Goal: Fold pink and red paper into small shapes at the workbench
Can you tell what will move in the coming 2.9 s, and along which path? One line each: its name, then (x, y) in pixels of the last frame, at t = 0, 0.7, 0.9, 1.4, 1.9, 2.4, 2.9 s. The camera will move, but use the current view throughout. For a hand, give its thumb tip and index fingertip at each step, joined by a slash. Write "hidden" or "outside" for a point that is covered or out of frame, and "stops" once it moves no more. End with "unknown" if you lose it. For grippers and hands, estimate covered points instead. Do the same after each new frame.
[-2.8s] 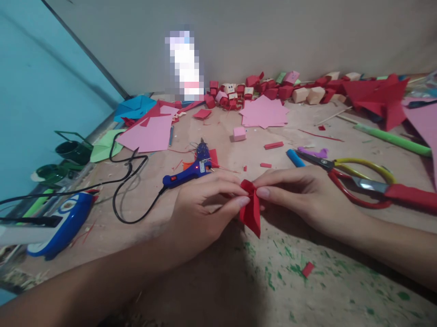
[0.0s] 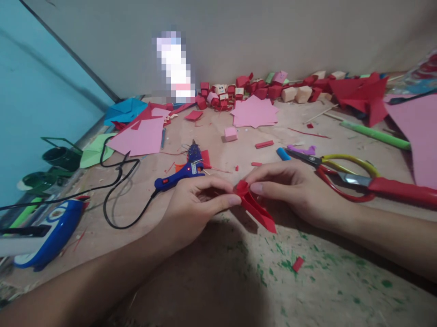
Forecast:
red folded origami paper: (254, 205) (256, 201) (257, 203) (247, 219) (246, 194) (245, 207) (243, 210)
left hand: (242, 198)/(238, 195) (242, 195)/(239, 192) (241, 197)/(240, 194) (234, 203)/(237, 206) (238, 189)/(234, 192) (236, 196)/(230, 195) (235, 195)/(236, 189)
right hand: (245, 189)/(243, 193) (249, 188)/(245, 185) (250, 189)/(247, 186) (240, 199)/(239, 202) (239, 203)/(232, 189) (241, 197)/(237, 190) (246, 196)/(241, 187)

